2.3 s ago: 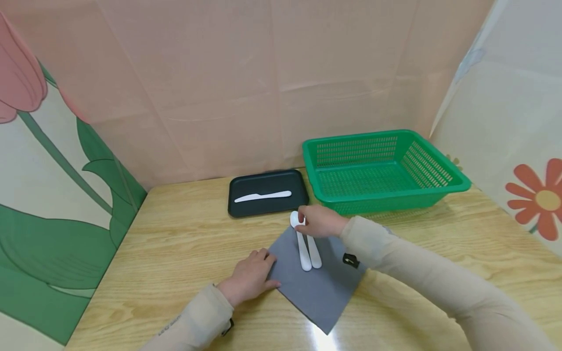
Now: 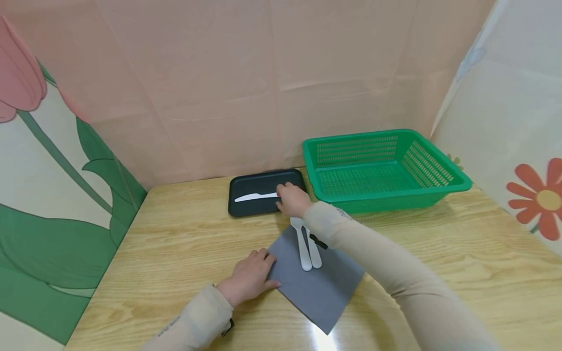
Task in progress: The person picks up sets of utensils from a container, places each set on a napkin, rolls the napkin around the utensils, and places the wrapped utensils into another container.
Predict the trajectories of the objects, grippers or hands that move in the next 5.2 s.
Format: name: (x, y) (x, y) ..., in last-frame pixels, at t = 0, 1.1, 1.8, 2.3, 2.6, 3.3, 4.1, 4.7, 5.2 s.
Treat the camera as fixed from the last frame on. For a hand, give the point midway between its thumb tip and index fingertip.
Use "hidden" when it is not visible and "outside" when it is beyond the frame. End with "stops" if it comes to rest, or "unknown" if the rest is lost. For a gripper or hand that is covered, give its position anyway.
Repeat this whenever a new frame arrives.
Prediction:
white plastic knife: (263, 196) (263, 196) (263, 196) (265, 193) (267, 193) (270, 191) (269, 186) (266, 182) (265, 179)
right hand: (289, 201) (290, 199) (294, 197) (295, 199) (296, 196) (297, 196) (298, 192) (297, 189) (297, 185)

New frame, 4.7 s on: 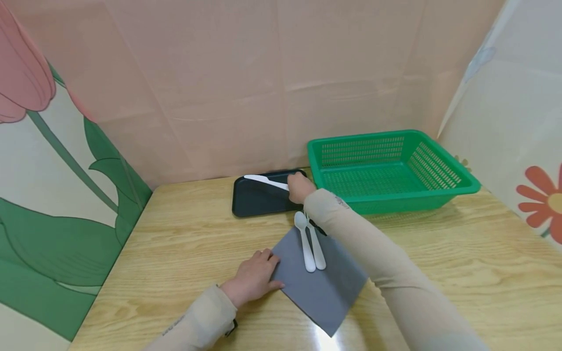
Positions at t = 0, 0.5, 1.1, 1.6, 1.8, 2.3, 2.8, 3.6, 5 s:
right hand: (301, 190) (302, 186) (302, 186) (302, 188) (302, 188) (302, 189) (303, 192) (305, 199) (312, 207)

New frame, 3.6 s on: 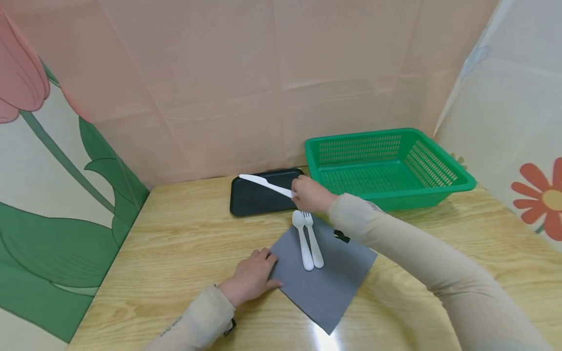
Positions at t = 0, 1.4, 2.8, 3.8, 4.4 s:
white plastic knife: (268, 185) (273, 191) (280, 198) (285, 204) (292, 207)
right hand: (303, 198) (310, 206) (317, 215) (323, 223) (330, 228)

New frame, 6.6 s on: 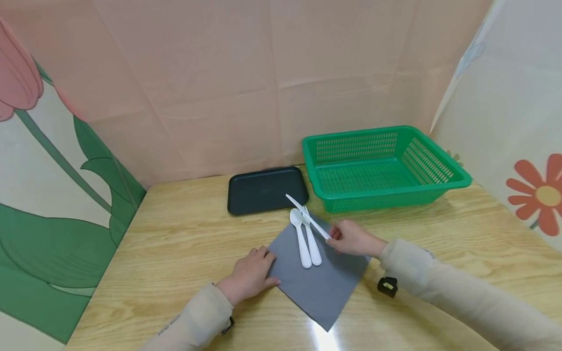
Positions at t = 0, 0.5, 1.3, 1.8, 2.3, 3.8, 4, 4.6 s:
white plastic knife: (308, 216) (313, 219) (316, 225) (317, 228) (318, 227) (321, 233) stops

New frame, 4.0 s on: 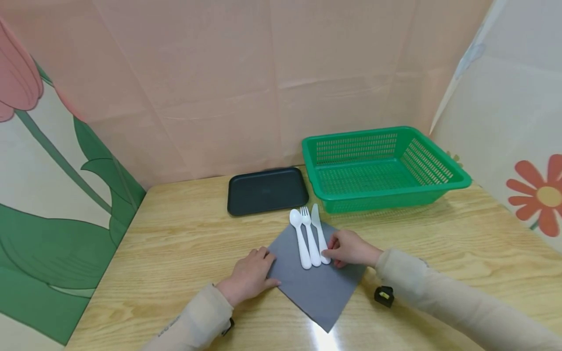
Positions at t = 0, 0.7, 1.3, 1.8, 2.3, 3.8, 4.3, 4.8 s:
left hand: (287, 271) (288, 271) (288, 271) (288, 270) (288, 270) (298, 284) (298, 284) (298, 276)
right hand: (337, 254) (336, 253) (335, 250) (334, 252) (335, 251) (359, 280) (356, 278) (355, 268)

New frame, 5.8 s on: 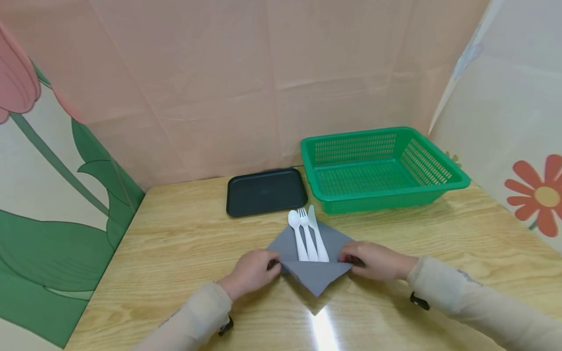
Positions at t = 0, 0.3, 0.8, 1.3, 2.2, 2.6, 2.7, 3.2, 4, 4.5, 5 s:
gray cloth napkin: (313, 261) (312, 255) (311, 250) stops
left hand: (290, 267) (291, 266) (290, 263) (290, 260) (288, 260) (288, 260) (289, 261) (291, 257) (308, 262) stops
right hand: (357, 269) (356, 263) (358, 258) (356, 255) (355, 255) (355, 255) (354, 255) (354, 254) (354, 254) (343, 254) (341, 255)

